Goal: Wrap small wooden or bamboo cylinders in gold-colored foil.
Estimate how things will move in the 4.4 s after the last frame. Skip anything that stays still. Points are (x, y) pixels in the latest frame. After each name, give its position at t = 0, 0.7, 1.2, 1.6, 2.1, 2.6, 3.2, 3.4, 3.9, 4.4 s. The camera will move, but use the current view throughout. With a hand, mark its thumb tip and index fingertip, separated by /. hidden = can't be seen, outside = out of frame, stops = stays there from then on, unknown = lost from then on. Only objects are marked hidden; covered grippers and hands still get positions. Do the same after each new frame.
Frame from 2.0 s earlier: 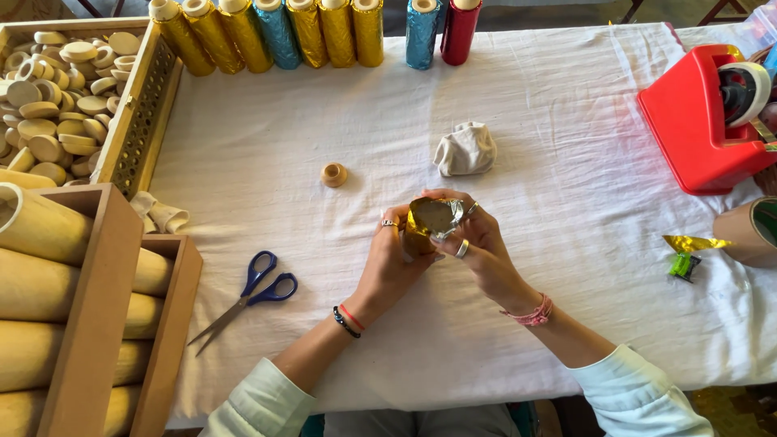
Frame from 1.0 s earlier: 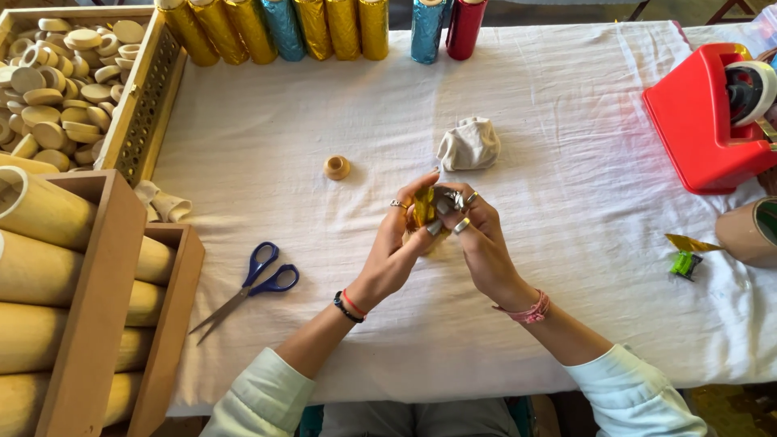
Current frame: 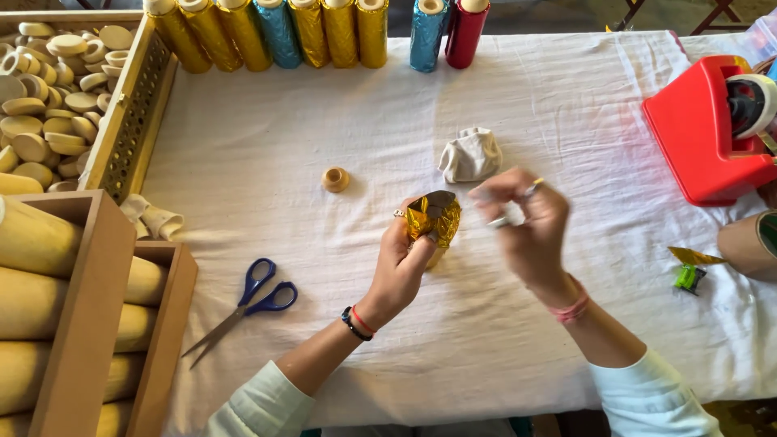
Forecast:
gold foil-wrapped bamboo cylinder: (433, 226) (425, 226) (431, 237) (435, 251) (445, 247) (440, 238) (440, 240) (441, 233) stops
left hand: (429, 237)/(440, 204) (423, 234)/(438, 195) (432, 233)/(445, 193) (422, 243)/(403, 190) (433, 244)/(433, 235) (434, 224)/(444, 195) (433, 225)/(443, 197) (430, 244)/(431, 216) (440, 246)/(440, 227) (439, 238)/(430, 218)
right hand: (478, 200)/(478, 199) (447, 222)/(442, 214) (456, 229)/(422, 225) (451, 240)/(424, 227) (454, 231)/(433, 222) (459, 224)/(450, 197) (453, 222)/(443, 209) (451, 218)/(443, 205) (458, 213)/(451, 200) (445, 252)/(440, 215)

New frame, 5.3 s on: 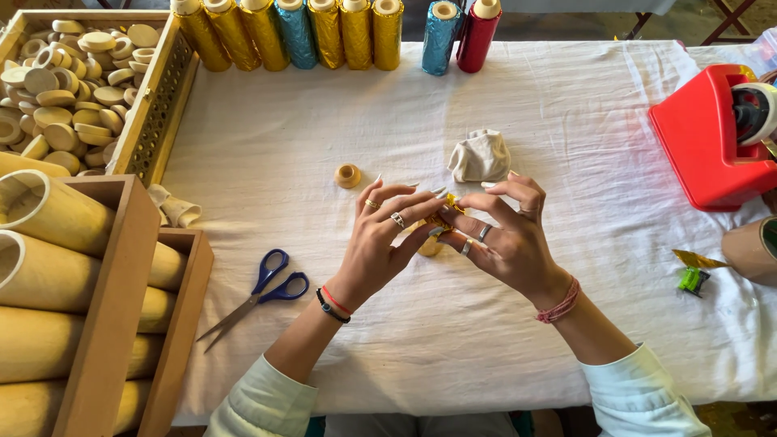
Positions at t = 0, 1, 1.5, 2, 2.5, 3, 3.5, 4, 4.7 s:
gold foil-wrapped bamboo cylinder: (437, 226) (445, 224) (451, 224) (452, 223) (450, 222) (453, 221) (447, 219) stops
left hand: (435, 229)/(443, 202) (442, 232)/(443, 226) (443, 232)/(446, 222) (446, 234)/(447, 224) (445, 233)/(447, 222) (445, 233)/(447, 223) (444, 230)/(444, 223) (442, 231)/(448, 216) (442, 234)/(451, 219)
right hand: (442, 241)/(446, 216) (764, 228)/(775, 232) outside outside outside outside (667, 185)/(695, 170) (460, 198)/(462, 183) (455, 200)/(455, 188)

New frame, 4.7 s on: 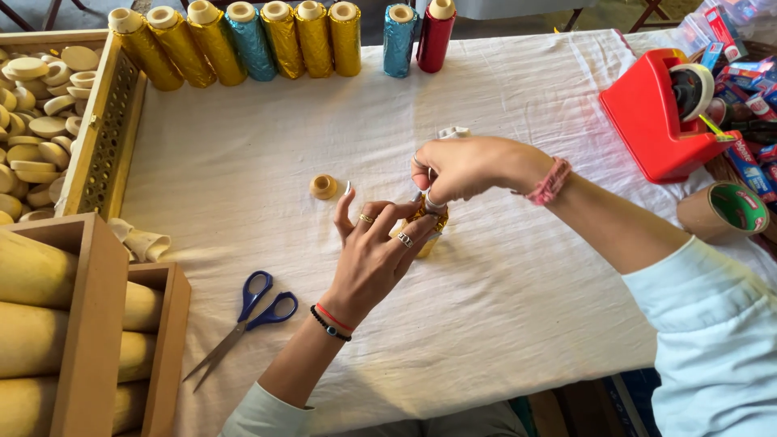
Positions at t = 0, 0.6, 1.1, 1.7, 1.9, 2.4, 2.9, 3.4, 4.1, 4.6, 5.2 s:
gold foil-wrapped bamboo cylinder: (429, 225) (432, 224) (430, 224) (431, 226) (434, 225) (429, 225) (424, 228) (443, 233) (434, 236) (437, 233) (419, 218)
left hand: (427, 238)/(434, 222) (428, 237)/(434, 225) (431, 236)/(431, 227) (430, 237)/(430, 231) (432, 238)/(430, 228) (431, 237)/(421, 220) (432, 245)/(416, 213) (455, 291)/(422, 196) (445, 286)/(400, 187) (454, 280)/(395, 187) (429, 242)/(414, 196)
right hand: (436, 202)/(434, 191) (441, 202)/(445, 191) (438, 208)/(450, 207) (452, 206)/(455, 205) (453, 226)/(467, 186) (430, 256)/(435, 215) (424, 254)/(442, 213) (457, 217)/(446, 195) (459, 272)/(437, 192) (451, 252)/(437, 201) (462, 220)/(442, 173)

